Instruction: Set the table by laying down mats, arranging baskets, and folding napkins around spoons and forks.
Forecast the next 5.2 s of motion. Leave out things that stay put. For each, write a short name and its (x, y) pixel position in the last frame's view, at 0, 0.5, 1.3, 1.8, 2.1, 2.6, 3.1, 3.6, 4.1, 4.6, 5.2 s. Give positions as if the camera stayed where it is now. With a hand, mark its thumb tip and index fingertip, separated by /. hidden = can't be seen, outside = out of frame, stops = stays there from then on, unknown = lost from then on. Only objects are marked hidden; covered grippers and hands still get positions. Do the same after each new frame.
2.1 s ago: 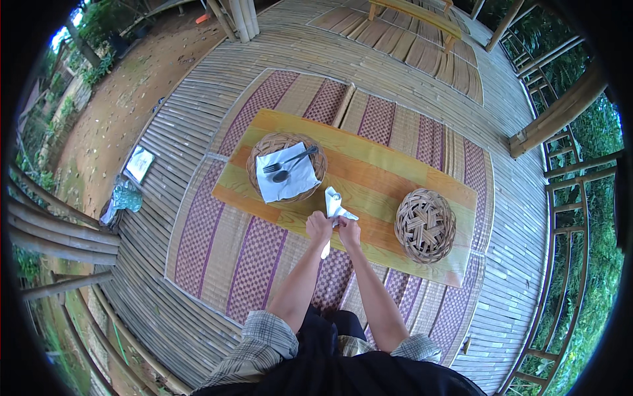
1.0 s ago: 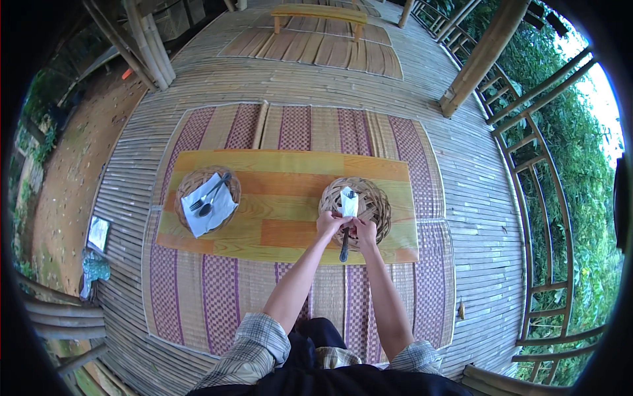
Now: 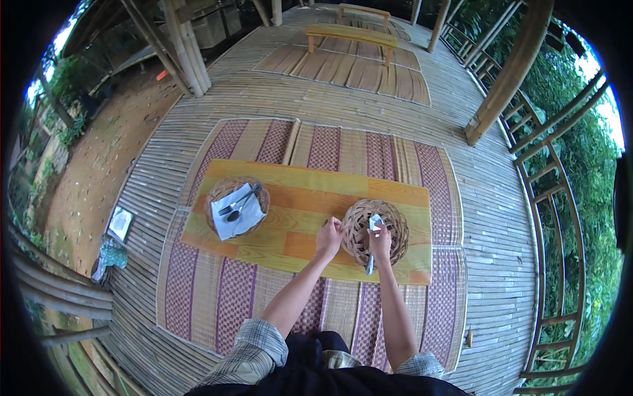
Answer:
metal fork: (236, 202) (236, 202) (236, 202) (236, 205) (252, 201) (296, 218) (273, 216) stops
metal spoon: (240, 208) (240, 208) (240, 208) (240, 208) (240, 208) (240, 208) (240, 208) (238, 211) (226, 205) (296, 223) (266, 214)
left hand: (345, 231)/(338, 226) (235, 225)/(231, 224) (235, 218)/(235, 206) (234, 214)/(235, 206) (245, 206)/(242, 195) (278, 214)/(275, 200) (225, 221)/(224, 211) (228, 226)/(228, 217) (227, 223)/(222, 212) (232, 233)/(228, 222) (224, 235)/(222, 224)
right hand: (370, 231)/(376, 225) (267, 219)/(267, 216) (250, 209)/(246, 197) (253, 204)/(252, 201) (268, 207)/(266, 203) (310, 234)/(308, 223) (266, 215)/(264, 203) (254, 211)/(252, 206) (251, 207)/(250, 206) (316, 227)/(318, 227) (272, 227)/(273, 220)

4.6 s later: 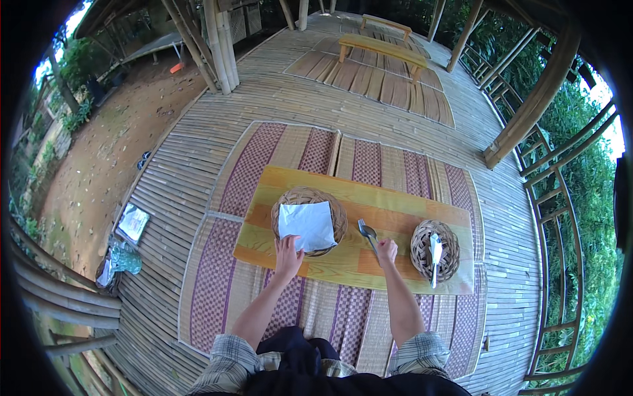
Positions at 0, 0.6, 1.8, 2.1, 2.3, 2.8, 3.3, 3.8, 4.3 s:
white paper napkin: (306, 226) (306, 226) (355, 206) (369, 244) (365, 258) (350, 259) stops
left hand: (300, 249)/(297, 237) (292, 252)/(291, 240) (329, 225)/(326, 220) (344, 252)/(345, 248) (338, 270)/(340, 266) (322, 272)/(321, 269) (319, 270)/(315, 265) (333, 280)/(335, 270) (352, 286)/(350, 259)
right hand: (378, 242)/(380, 243) (343, 243)/(345, 236) (370, 213)/(373, 211) (387, 256)/(390, 255) (378, 278)/(379, 276) (365, 258)/(366, 256) (363, 245)/(365, 244) (362, 268)/(367, 253) (371, 273)/(377, 260)

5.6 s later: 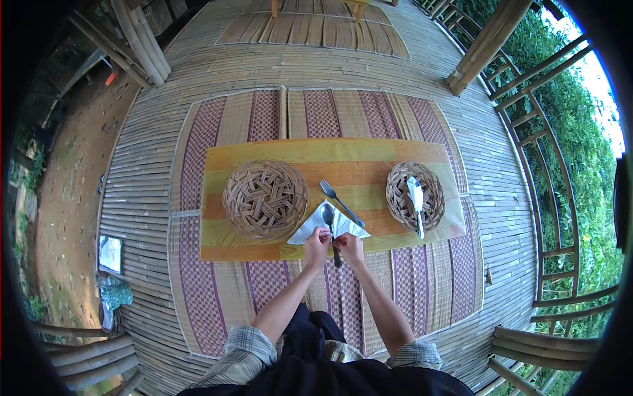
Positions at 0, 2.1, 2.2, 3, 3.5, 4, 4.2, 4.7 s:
metal fork: (341, 203) (332, 246) (333, 246) (329, 238) (332, 237) (331, 232) (329, 232) (334, 233)
metal spoon: (332, 233) (319, 252) (320, 252) (323, 249) (328, 252) (326, 247) (328, 240) (327, 246)
left hand: (330, 234)/(327, 234) (325, 248)/(325, 230) (325, 248)/(325, 229) (325, 251)/(330, 233) (325, 250)/(328, 230) (321, 258)/(327, 247) (318, 258)/(325, 248) (326, 248)/(329, 238)
right hand: (335, 242)/(337, 241) (337, 247)/(342, 245) (336, 247)/(341, 245) (335, 248)/(336, 246) (343, 233)/(349, 226) (332, 235)/(335, 236) (331, 232)/(333, 235) (335, 237)/(338, 237)

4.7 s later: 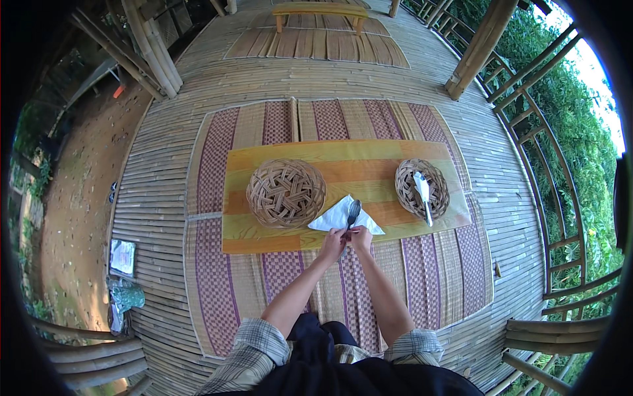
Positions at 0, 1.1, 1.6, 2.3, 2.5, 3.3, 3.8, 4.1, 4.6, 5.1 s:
metal fork: (350, 224) (350, 224) (347, 227) (344, 240) (344, 241) (340, 240) (346, 240) stops
metal spoon: (348, 227) (349, 226) (347, 229) (343, 242) (344, 243) (340, 242) (345, 242) stops
left hand: (343, 238)/(345, 229) (347, 239)/(346, 231) (346, 241)/(344, 236) (327, 243)/(317, 228) (335, 239)/(320, 223) (341, 235)/(335, 223) (340, 231)/(339, 225) (340, 233)/(338, 223) (345, 228)/(338, 225) (348, 226)/(341, 227)
right hand: (350, 230)/(353, 230) (352, 227)/(353, 226) (364, 233)/(377, 225) (343, 236)/(342, 221) (344, 239)/(342, 224) (337, 228)/(344, 223) (349, 222)/(352, 223) (353, 223)/(356, 225) (353, 227)/(360, 229) (352, 228)/(360, 229)

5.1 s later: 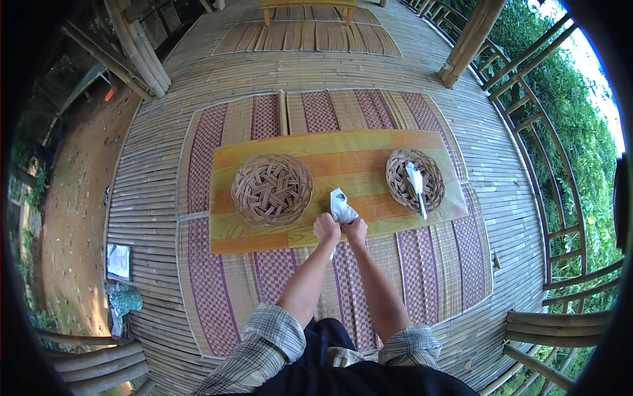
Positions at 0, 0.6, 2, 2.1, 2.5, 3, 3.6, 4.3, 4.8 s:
white paper napkin: (341, 208) (342, 206) (320, 191) (316, 189) (307, 192) (314, 189) (312, 184) (321, 188) (301, 191)
metal fork: (336, 233) (334, 233) (328, 219) (326, 220) (323, 219) (323, 219) (317, 215) (320, 222) (303, 229)
metal spoon: (335, 235) (331, 235) (322, 225) (320, 224) (319, 222) (315, 222) (315, 217) (319, 224) (302, 231)
left hand: (338, 221)/(330, 222) (338, 218)/(331, 221) (324, 203)/(321, 209) (320, 201)/(317, 207) (315, 202)/(310, 205) (314, 200)/(312, 201) (308, 199)/(313, 197) (320, 206)/(322, 206) (297, 207)/(302, 206)
right hand: (342, 222)/(351, 223) (342, 221)/(347, 224) (327, 233)/(340, 226) (323, 236)/(338, 229) (324, 240)/(339, 228) (329, 237)/(334, 231) (326, 232)/(327, 230) (327, 195)/(327, 196) (312, 199)/(317, 197)

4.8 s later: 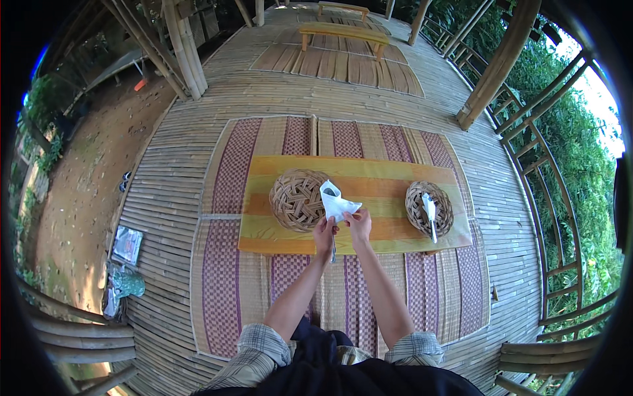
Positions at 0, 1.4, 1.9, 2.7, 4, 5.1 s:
white paper napkin: (336, 204) (316, 200) (311, 200) (310, 194) (298, 206) hidden
metal fork: (333, 237) (315, 225) (310, 223) hidden hidden hidden
metal spoon: (332, 239) (313, 227) (307, 224) hidden hidden hidden
left hand: (332, 216)/(335, 216) (309, 214)/(305, 208) (302, 212)/(297, 205) (315, 200)/(309, 193) (232, 395)/outside (122, 268)/(127, 272)
right hand: (345, 212)/(349, 211) (316, 209)/(321, 209) (316, 204)/(323, 207) (338, 204)/(343, 206) (295, 272)/(299, 267) (118, 176)/(121, 175)

